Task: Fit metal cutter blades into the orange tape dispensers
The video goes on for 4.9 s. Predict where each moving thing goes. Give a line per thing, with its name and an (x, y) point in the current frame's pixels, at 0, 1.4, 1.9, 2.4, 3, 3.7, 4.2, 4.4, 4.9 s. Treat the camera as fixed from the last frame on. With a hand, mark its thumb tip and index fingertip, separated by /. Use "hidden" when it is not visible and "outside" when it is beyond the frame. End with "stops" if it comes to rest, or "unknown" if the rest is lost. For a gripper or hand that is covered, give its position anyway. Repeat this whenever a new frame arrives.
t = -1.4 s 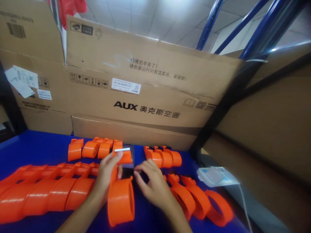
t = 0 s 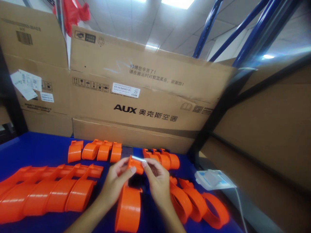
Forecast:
orange tape dispenser: (129, 201) hidden (104, 179) (119, 169) (143, 154) (137, 158) stops
right hand: (143, 163)/(142, 161) (135, 181)/(132, 185) (133, 182)/(130, 185) (137, 177)/(133, 172) (144, 163)/(150, 152) (138, 158)/(142, 155) (152, 157)/(156, 152) (151, 160)/(155, 154) (153, 155)/(159, 152)

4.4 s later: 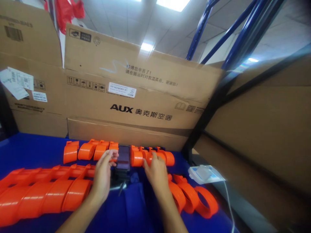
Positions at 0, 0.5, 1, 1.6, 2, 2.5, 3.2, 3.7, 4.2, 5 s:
orange tape dispenser: (148, 157) (149, 149) (127, 165) (126, 188) (124, 194) (125, 194) (116, 195) (112, 193) (118, 194) (126, 193)
metal cutter blade: hidden hidden (119, 137) (131, 150) (128, 155) (129, 156) (124, 153) (117, 150) (123, 154) (127, 160)
left hand: (112, 151)/(115, 151) (116, 153)/(119, 152) (116, 151)/(119, 148) (124, 160)/(125, 153) (128, 160)/(127, 154) (129, 161)/(128, 153) (121, 155)/(124, 155) (113, 151)/(116, 155) (121, 155)/(122, 153) (130, 161)/(130, 163)
right hand: (147, 158)/(152, 152) (149, 153)/(155, 150) (126, 188)/(136, 177) (135, 164)/(134, 166) (134, 170)/(134, 173) (135, 170)/(136, 179) (133, 169)/(135, 177) (138, 178)/(132, 178) (137, 174)/(132, 174) (135, 170)/(133, 156)

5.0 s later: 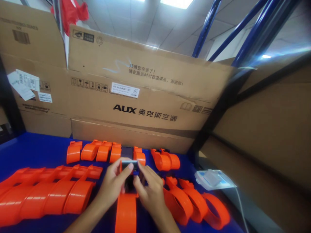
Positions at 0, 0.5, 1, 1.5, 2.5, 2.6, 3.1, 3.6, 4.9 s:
orange tape dispenser: (126, 204) (125, 203) (124, 202) (124, 204) (124, 206) (124, 206) (119, 203) (120, 204) hidden
left hand: (133, 163)/(132, 165) (132, 164)/(132, 163) (131, 162)/(130, 163) (135, 165)/(133, 164) (132, 162)/(134, 167) (131, 162)/(134, 168) (126, 158)/(129, 162) (129, 161)/(131, 164) unknown
right hand: (138, 173)/(136, 159) (138, 174)/(132, 164) (136, 174)/(133, 157) (136, 175)/(134, 161) (139, 175)/(136, 165) (139, 175)/(135, 165) (150, 162)/(147, 161) (150, 171)/(145, 175) (137, 182)/(134, 179)

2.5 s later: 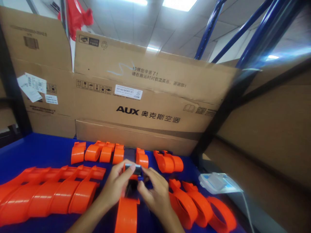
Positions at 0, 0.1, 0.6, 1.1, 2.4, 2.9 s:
orange tape dispenser: (127, 207) (127, 207) (122, 205) (123, 205) hidden (119, 196)
metal cutter blade: (133, 165) (133, 165) (129, 160) (130, 162) hidden (123, 153)
left hand: (135, 164)/(137, 169) (134, 164)/(137, 169) (129, 159)/(132, 163) (132, 162)/(134, 165) unknown
right hand: (142, 177)/(139, 167) (142, 177)/(138, 166) (153, 164)/(150, 163) (152, 172)/(148, 177) (140, 183)/(137, 181) (140, 177)/(135, 174)

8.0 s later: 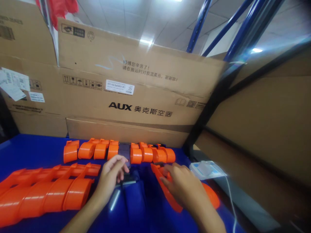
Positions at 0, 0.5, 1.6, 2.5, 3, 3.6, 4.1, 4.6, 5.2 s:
orange tape dispenser: (167, 189) (134, 163) (119, 183) (118, 186) (115, 187) (111, 187) (121, 188) (118, 191) (116, 189)
metal cutter blade: hidden (126, 142) (127, 148) (126, 149) (124, 149) (122, 149) (127, 152) (124, 156) (121, 152)
left hand: (125, 158)/(127, 162) (127, 158)/(128, 151) (124, 156)/(125, 151) (123, 157)/(125, 152) unknown
right hand: (163, 175)/(166, 175) (133, 163)/(133, 158) (132, 163)/(133, 168) (134, 163)/(135, 169) (139, 169)/(135, 164) (140, 183)/(136, 184) (132, 164)/(134, 150) (132, 168)/(130, 156) (131, 167)/(128, 153)

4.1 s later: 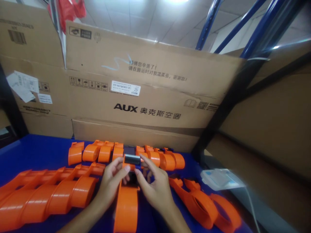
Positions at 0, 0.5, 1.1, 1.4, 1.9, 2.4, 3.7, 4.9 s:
orange tape dispenser: (127, 201) (124, 204) (122, 201) (127, 202) (125, 204) (125, 205) (122, 208) (122, 211)
metal cutter blade: (133, 156) (129, 160) (126, 157) (127, 158) (128, 159) (129, 161) (129, 162) (134, 166)
left hand: (130, 165)/(128, 162) (132, 164)/(130, 169) (128, 159)/(128, 165) (132, 163)/(132, 164) (133, 164)/(131, 166) (131, 164)/(130, 169) (131, 163)/(131, 168) (135, 169)/(135, 168)
right hand: (138, 170)/(140, 155) (138, 175)/(136, 161) (137, 173)/(133, 157) (139, 173)/(135, 158) (139, 173)/(135, 160) (139, 174)/(136, 165) (139, 172)/(135, 164) (139, 167)/(137, 167)

